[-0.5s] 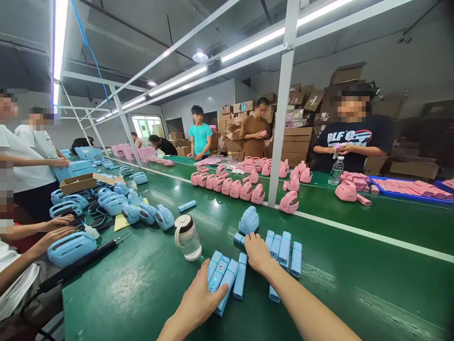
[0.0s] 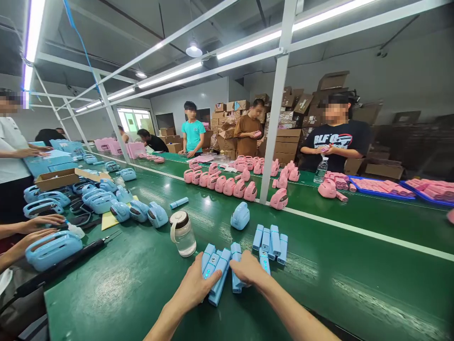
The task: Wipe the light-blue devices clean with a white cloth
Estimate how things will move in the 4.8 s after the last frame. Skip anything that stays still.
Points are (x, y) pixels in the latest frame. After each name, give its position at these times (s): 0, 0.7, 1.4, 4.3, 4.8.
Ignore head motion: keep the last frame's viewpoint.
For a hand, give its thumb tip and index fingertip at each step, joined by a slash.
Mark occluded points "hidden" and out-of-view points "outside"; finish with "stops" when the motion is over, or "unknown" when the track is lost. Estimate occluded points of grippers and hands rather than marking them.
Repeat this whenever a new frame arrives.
light-blue stick microphone: (236, 256) (295, 246) (288, 248) hidden hidden
light-blue stick microphone: (236, 278) (266, 269) (257, 231) (243, 233) (243, 233)
light-blue stick microphone: (211, 266) (206, 274) stops
left hand: (219, 269)/(210, 255) (272, 284)/(261, 257) (259, 238)/(257, 231) (269, 242)/(262, 238) (264, 249)/(257, 243)
right hand: (232, 265)/(237, 262) (281, 245)/(286, 250) (279, 241)/(284, 241) (269, 235)/(269, 243) (269, 242)/(267, 248)

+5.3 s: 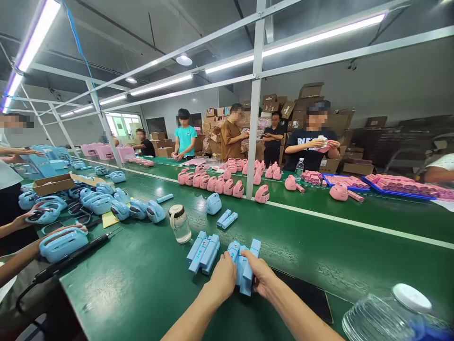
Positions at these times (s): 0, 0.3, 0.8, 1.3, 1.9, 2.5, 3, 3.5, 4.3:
bunch of light-blue stick microphones: (243, 262) (243, 264) (239, 265) (236, 268) (236, 267) (234, 266) (239, 274) (238, 262) (238, 262)
light-blue stick microphone: (196, 246) (196, 246) (196, 246) (183, 249) (182, 248) hidden hidden hidden hidden
light-blue stick microphone: (199, 254) (199, 254) (199, 254) (199, 251) (187, 282) (188, 277) (234, 251) hidden hidden
left hand: (236, 266)/(233, 259) (233, 261)/(230, 248) (223, 258)/(224, 244) (201, 252)/(203, 241) (181, 258)/(178, 253) (186, 284)/(182, 270) (230, 258)/(233, 244) outside/(252, 318) outside/(238, 323)
right hand: (239, 251)/(237, 262) (239, 258)/(239, 265) (238, 264)/(239, 268) (243, 279)/(244, 280) (249, 276)/(252, 271) (228, 251)/(231, 258) (247, 279)/(249, 276) (312, 324)/(307, 323) outside

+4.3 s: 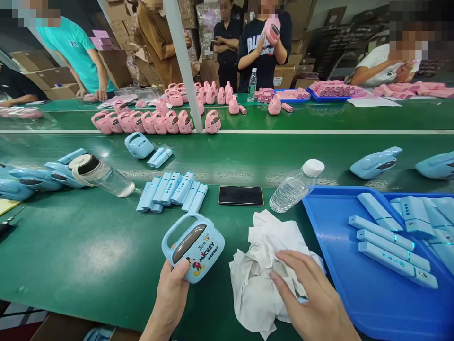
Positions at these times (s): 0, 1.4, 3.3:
light-blue handled speaker: (195, 249) (190, 265) (174, 271)
white cloth: (262, 277) (262, 250) (257, 267)
left hand: (188, 251)/(190, 235) (239, 277)/(224, 230) (238, 285)/(212, 238)
right hand: (270, 273)/(271, 250) (254, 240)/(258, 235) (243, 276)/(239, 267)

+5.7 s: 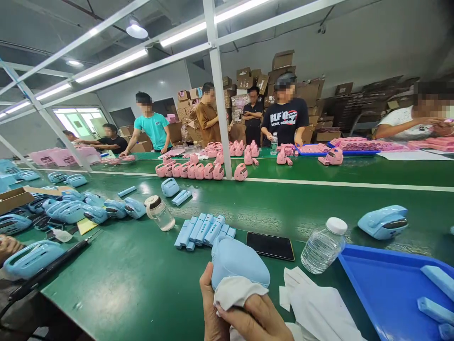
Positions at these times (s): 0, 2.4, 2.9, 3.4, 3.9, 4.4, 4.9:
light-blue handled speaker: (240, 265) (228, 191) stops
light-blue handled speaker: (383, 223) (375, 211) (354, 243) (302, 323) (284, 306) (287, 311) (285, 312)
white cloth: hidden (379, 214) (382, 246) (390, 328) outside outside outside
left hand: (216, 258)/(239, 259) (235, 194)/(220, 188) unknown

